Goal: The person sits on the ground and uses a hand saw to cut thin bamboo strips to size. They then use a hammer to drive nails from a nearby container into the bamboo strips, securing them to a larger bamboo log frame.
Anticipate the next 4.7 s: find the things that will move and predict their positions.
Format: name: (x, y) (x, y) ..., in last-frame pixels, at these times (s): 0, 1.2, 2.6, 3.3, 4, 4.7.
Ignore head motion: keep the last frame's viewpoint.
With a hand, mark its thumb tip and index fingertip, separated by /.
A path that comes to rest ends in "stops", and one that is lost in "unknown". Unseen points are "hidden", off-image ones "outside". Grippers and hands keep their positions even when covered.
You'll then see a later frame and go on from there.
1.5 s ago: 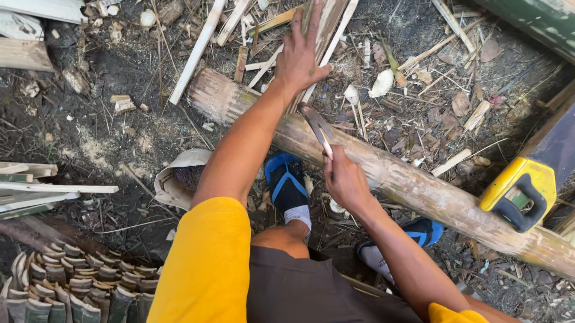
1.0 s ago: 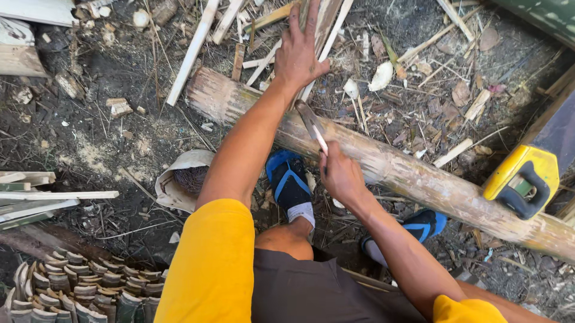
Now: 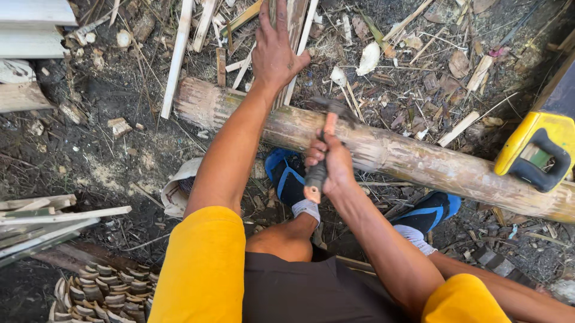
claw hammer: (325, 139) (309, 137) outside outside outside outside
left hand: (304, 52)/outside (301, 54)/(273, 2) outside outside outside outside
right hand: (325, 131)/(320, 134) (304, 136)/(301, 141) (355, 8)/outside (399, 32)/(387, 30) (392, 27)/(379, 29) (379, 24)/(365, 26)

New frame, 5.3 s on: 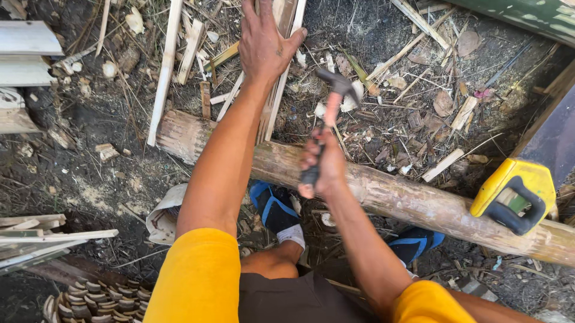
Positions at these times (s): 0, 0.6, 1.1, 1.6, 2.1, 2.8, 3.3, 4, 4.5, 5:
claw hammer: (328, 121) (397, 137) (309, 124) (317, 115) (347, 93) (333, 97) stops
yellow-handled hand saw: (537, 160) (537, 160) (537, 160) (537, 160) (537, 160) (537, 160) (537, 160) (537, 160) (543, 170) outside
long thin green bamboo strip: hidden hidden hidden hidden hidden (82, 249) (67, 257) (55, 197) (267, 201) (483, 204)
left hand: (301, 34)/outside (300, 26)/outside (299, 22)/outside (302, 29)/outside (220, 163)/(222, 153) (118, 247)/(122, 239) (118, 242)/(109, 237) (105, 207)/(99, 197) unknown
right hand: (325, 130)/(315, 135) (376, 138)/(363, 140) (330, 124)/(313, 128) (312, 123)/(303, 132) (352, 132)/(359, 108) (205, 249)/(203, 239) (238, 242)/(241, 231) (395, 186)/(419, 173) (467, 191)/(496, 190) outside

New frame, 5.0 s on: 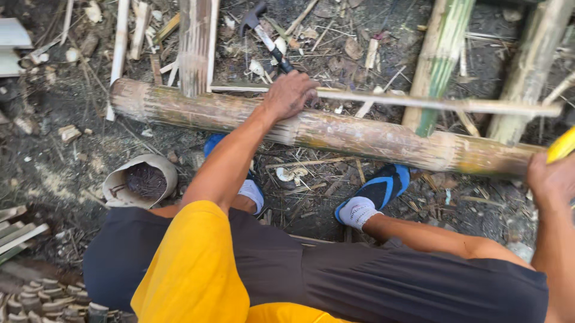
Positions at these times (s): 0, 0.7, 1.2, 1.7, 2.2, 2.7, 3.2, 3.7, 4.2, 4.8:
yellow-handled hand saw: (562, 145) (519, 178) outside outside outside outside outside (534, 112) (333, 128) (108, 145)
long thin green bamboo strip: (386, 99) (379, 124) (371, 123) (384, 125) (386, 127) (387, 128) (385, 128) (103, 94) (109, 172) (128, 150)
left hand: (315, 95)/(317, 87) (322, 109)/(324, 105) (397, 127)/(402, 115) (406, 131)/(411, 121) (407, 134)/(416, 125) (410, 135)/(420, 126) (409, 135)/(421, 126) (162, 43)/(155, 19) (113, 129)/(105, 118) (132, 130)/(119, 122)
right hand: (540, 158)/(560, 164) (514, 139)/(514, 137) (498, 131)/(497, 135) (500, 136)/(500, 143) (499, 142)/(499, 148) (504, 144)/(503, 149) (504, 151)/(510, 155) (499, 128)/(517, 130) (347, 104)/(357, 97) (187, 165)/(196, 156)

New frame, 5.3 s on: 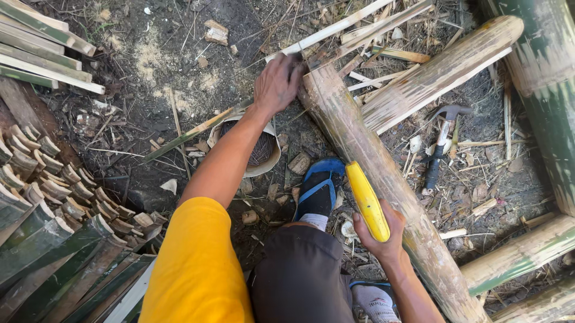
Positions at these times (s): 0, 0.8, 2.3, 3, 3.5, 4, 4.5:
yellow-handled hand saw: (343, 153) (352, 161) (356, 164) (338, 127) (345, 162) (345, 160) (374, 131)
long thin green bamboo strip: (270, 92) (276, 84) (272, 88) (235, 114) (234, 112) (236, 113) (236, 107)
left hand: (299, 69)/(296, 59) (299, 61)/(296, 74) (295, 58)/(294, 74) (297, 66)/(299, 63) (295, 66)/(295, 71) (295, 66)/(294, 75) (273, 77)/(265, 61)
right hand: (356, 214)/(366, 210) (365, 218)/(371, 205) (371, 228)/(374, 213) (346, 184)/(357, 180) (358, 228)/(366, 218) (356, 222)/(360, 210) (382, 199)/(393, 192)

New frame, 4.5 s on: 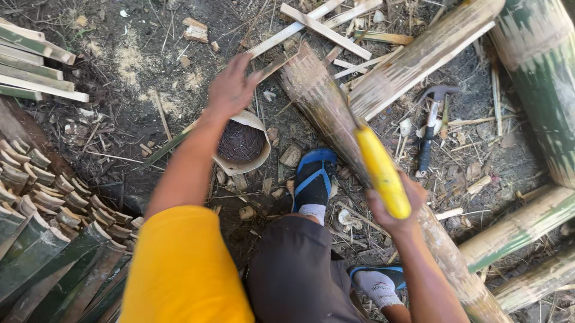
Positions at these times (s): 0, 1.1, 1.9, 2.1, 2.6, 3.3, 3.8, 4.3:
yellow-handled hand saw: (356, 121) (370, 137) (337, 151) (334, 150) (323, 121) (305, 72) (570, 145) outside
long thin green bamboo strip: (220, 106) outside (219, 80) (217, 80) (225, 80) (229, 94) (220, 72) (338, 92)
left hand: (256, 74)/(248, 58) outside (204, 64)/(199, 83) (286, 40)/(281, 41) (293, 43)/(283, 59) (280, 48)/(280, 54) (296, 54)/(300, 42) (382, 174)/(401, 178)
right hand: (369, 189)/(380, 181) (375, 201)/(382, 191) (346, 210)/(351, 206) (344, 211)/(352, 207) (329, 176)/(337, 173) (320, 131)/(331, 130) (503, 189)/(513, 192) (497, 188)/(515, 179)

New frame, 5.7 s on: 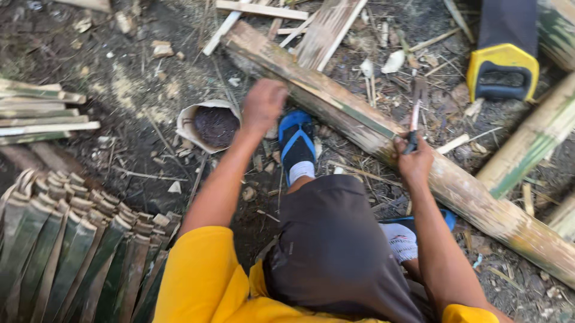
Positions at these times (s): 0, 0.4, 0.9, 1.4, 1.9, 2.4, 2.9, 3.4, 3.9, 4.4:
claw hammer: (414, 120) (416, 125) (409, 121) (397, 120) (393, 121) (412, 150) (395, 162) (412, 169) (390, 169) (351, 114)
long thin green bamboo strip: (314, 92) (312, 94) (307, 89) (308, 92) (308, 92) (308, 89) (304, 87) (303, 87) (300, 90) (307, 88)
left hand: (283, 91)/(281, 88) (230, 122)/(223, 123) (229, 128)/(224, 127) (213, 129)/(202, 126) (376, 114)/(379, 113) (387, 124)/(390, 122) (380, 127)/(388, 123) (380, 129)/(386, 126) (381, 128)/(388, 124) (214, 126)/(209, 122)
right hand: (398, 138)/(402, 136) (396, 144)/(398, 142) (396, 141)/(398, 136) (392, 140)/(396, 136) (390, 138)/(394, 133) (422, 164)/(424, 155) (411, 175)/(417, 171) (422, 182)/(430, 172) (399, 181)/(407, 174) (361, 124)/(367, 118)

